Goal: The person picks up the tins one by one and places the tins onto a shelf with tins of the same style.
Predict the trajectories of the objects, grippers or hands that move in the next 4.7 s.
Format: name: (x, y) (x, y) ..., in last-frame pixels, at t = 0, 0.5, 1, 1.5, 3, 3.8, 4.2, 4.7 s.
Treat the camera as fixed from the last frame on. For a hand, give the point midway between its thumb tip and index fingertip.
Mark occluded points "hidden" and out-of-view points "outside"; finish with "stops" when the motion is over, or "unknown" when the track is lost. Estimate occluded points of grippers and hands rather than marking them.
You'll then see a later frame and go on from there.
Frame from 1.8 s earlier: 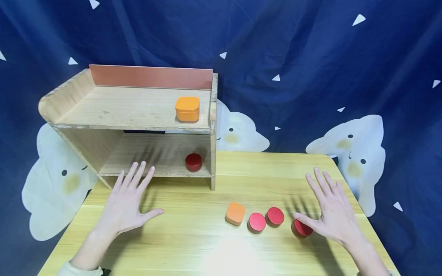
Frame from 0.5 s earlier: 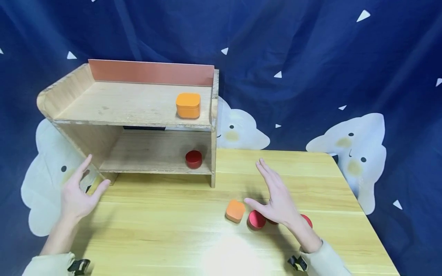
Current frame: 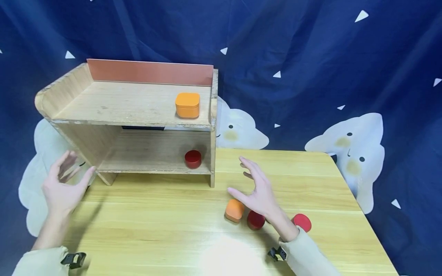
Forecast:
two-tier wooden shelf: (136, 123) (136, 123) (136, 123) (136, 123) (143, 125) (157, 126) (164, 127) (175, 129)
left hand: (77, 162) (71, 153) (70, 147) (70, 144) (78, 146) (90, 148) (97, 149) (108, 150)
right hand: (233, 174) (220, 160) (214, 148) (210, 144) (219, 143) (231, 145) (238, 146) (248, 148)

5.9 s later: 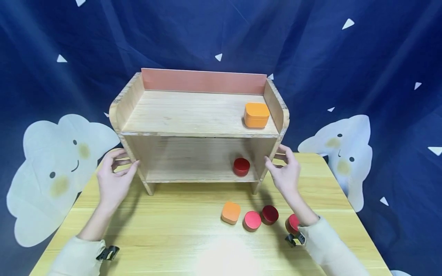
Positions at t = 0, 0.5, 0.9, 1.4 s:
two-tier wooden shelf: (200, 134) (213, 134) (223, 133) (233, 133)
left hand: (129, 156) (142, 156) (151, 155) (162, 154)
right hand: (270, 152) (280, 152) (289, 152) (297, 152)

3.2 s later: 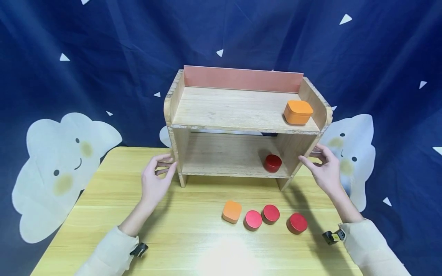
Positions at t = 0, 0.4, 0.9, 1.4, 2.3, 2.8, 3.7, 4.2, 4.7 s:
orange square tin: (232, 212) (232, 212) (232, 212) (232, 212) (232, 212) (232, 212) (235, 206) (241, 197) (247, 191)
left hand: (172, 160) (188, 177) (215, 196) (228, 209) (235, 212) (234, 213) (237, 209) (242, 201) (249, 195)

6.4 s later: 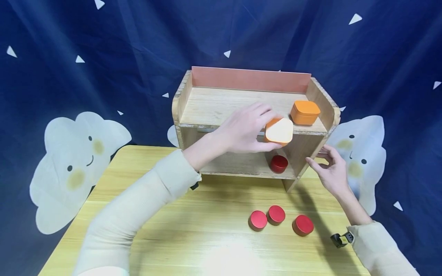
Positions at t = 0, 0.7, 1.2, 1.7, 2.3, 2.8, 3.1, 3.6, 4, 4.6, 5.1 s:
orange square tin: (279, 131) (282, 117) (281, 116) stops
left hand: (281, 134) (284, 117) (283, 113) (283, 110) (279, 109) (271, 118) (269, 129) (265, 153) (265, 166) (265, 189) (263, 205)

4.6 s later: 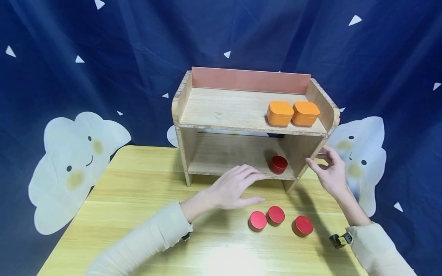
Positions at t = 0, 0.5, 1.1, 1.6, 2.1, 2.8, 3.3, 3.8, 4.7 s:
red round tin: (258, 222) (258, 222) (258, 222) (257, 222) (258, 222) (258, 222) (256, 221) (256, 213) (259, 194)
left hand: (265, 190) (263, 206) (261, 219) (260, 223) (260, 224) (260, 224) (259, 222) (258, 215) (260, 195)

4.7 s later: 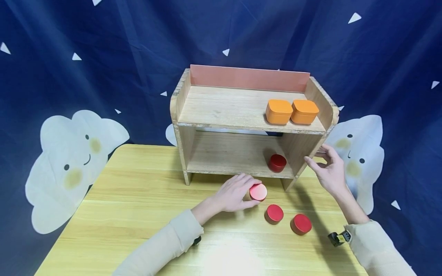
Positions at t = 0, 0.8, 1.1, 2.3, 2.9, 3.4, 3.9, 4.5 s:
red round tin: (258, 192) (260, 172) (260, 168) (260, 163) stops
left hand: (259, 194) (261, 173) (261, 168) (262, 163) (262, 162) (260, 166) (266, 179) (274, 204)

